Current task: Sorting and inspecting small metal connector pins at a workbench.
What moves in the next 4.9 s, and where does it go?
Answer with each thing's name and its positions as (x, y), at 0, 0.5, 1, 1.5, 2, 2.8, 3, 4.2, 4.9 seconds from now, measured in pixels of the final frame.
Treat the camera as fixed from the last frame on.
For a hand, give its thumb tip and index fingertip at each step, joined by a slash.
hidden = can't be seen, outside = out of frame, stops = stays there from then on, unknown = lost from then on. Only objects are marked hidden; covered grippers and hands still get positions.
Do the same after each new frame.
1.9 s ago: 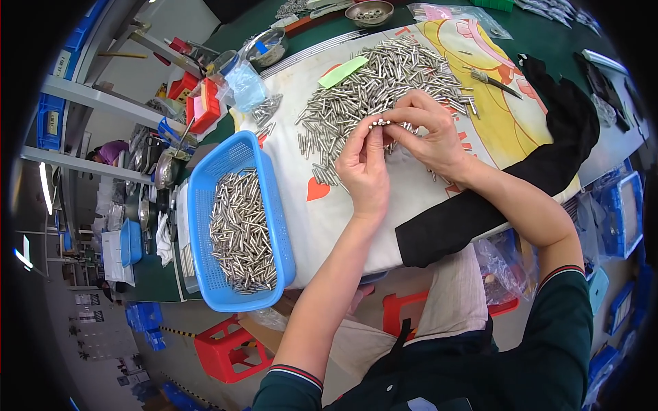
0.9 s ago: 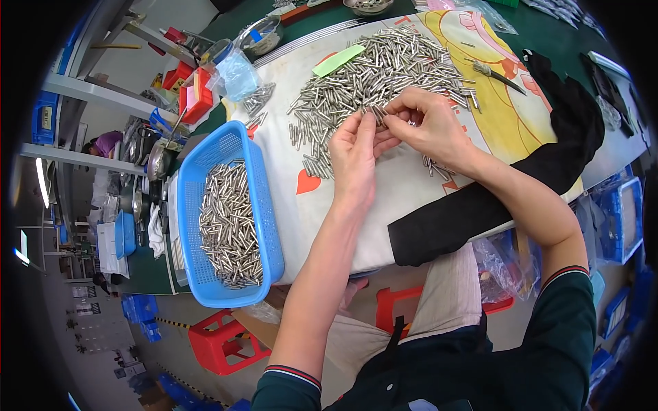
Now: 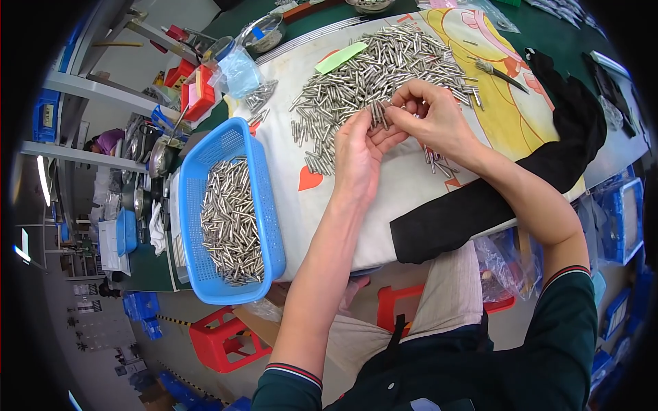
bunch of small metal pins: (378, 114) (386, 117) (388, 116) (389, 119) (389, 117) (389, 128) (392, 119) (394, 133) (394, 137)
left hand: (365, 109)/(383, 108) (371, 110)/(392, 110) (379, 114)/(393, 106) (374, 111)/(391, 106) (381, 117)/(393, 105) (383, 119)/(396, 110) (381, 117)/(392, 105) (402, 146)/(401, 112) (396, 151)/(400, 112)
right hand: (389, 116)/(394, 110) (390, 112)/(393, 104) (392, 100)/(390, 101) (392, 98)/(388, 99) (397, 90)/(390, 95) (383, 114)/(379, 114) (392, 93)/(391, 97) (385, 130)/(399, 124) (385, 127)/(392, 121)

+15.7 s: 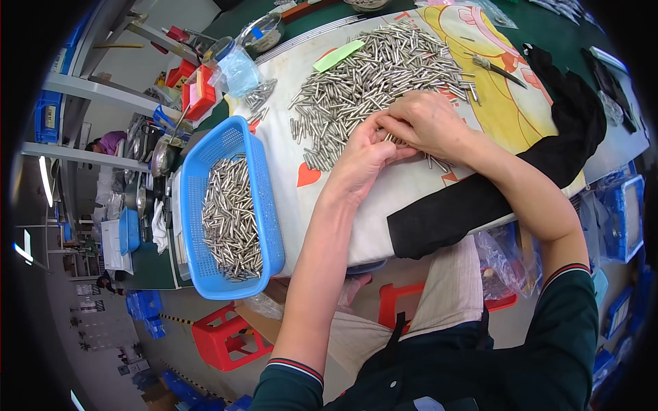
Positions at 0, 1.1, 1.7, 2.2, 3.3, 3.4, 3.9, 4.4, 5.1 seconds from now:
bunch of small metal pins: (393, 138) (392, 139) (393, 139) (392, 138) (393, 139) (392, 139) (393, 139) (393, 139) (398, 124)

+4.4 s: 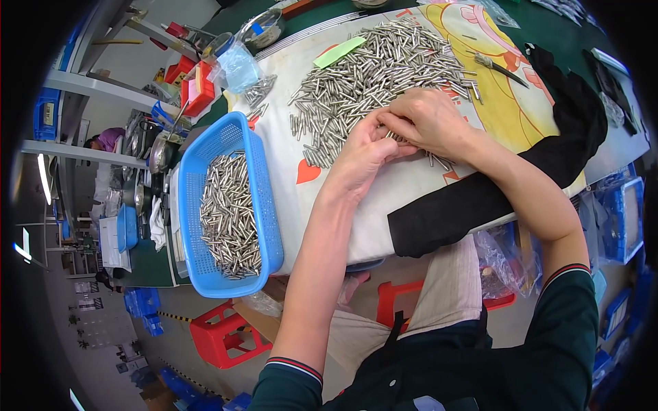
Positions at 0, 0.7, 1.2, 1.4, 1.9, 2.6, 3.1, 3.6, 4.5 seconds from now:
bunch of small metal pins: (394, 136) (399, 120) (397, 134) (402, 130) (427, 80) (415, 93) (380, 86) hidden hidden
single small metal pin: hidden hidden hidden hidden (379, 122) (359, 119) (351, 106) hidden hidden
left hand: (395, 146)/(401, 114) (396, 126)/(398, 103) (403, 130)/(403, 107) (398, 126)/(404, 106) (380, 131)/(386, 98) (351, 112)/(357, 86) (361, 112)/(351, 86) (332, 97)/(349, 82) (334, 94)/(353, 82)
right hand: (383, 117)/(382, 119) (389, 80)/(402, 114) (382, 121)/(395, 128) (378, 112)/(384, 136) (404, 60)/(440, 93) (394, 71)/(422, 95) (375, 99)/(395, 115) (194, 148)/(233, 141) (351, 119)/(349, 106)

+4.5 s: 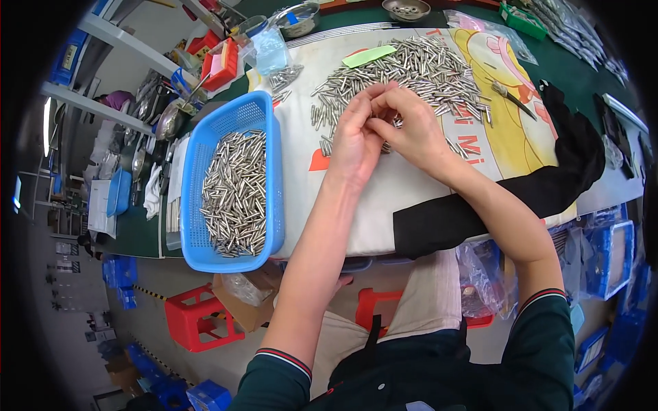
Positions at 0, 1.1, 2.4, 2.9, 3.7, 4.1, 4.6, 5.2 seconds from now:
bunch of small metal pins: hidden (392, 117) (376, 122) (376, 113) (369, 119) (339, 134) (189, 224) hidden
left hand: (362, 95)/(382, 87) (385, 105)/(390, 88) (397, 111)/(401, 106) (390, 109)/(393, 101) (379, 109)/(379, 101) (338, 134)/(340, 124) (195, 217)/(202, 208) (404, 176)/(407, 166)
right hand: (373, 120)/(373, 109) (382, 95)/(385, 110) (378, 114)/(380, 123) (381, 102)/(382, 120) (381, 99)/(385, 108) (399, 84)/(398, 86) (425, 57)/(426, 57) (435, 49)/(435, 51)

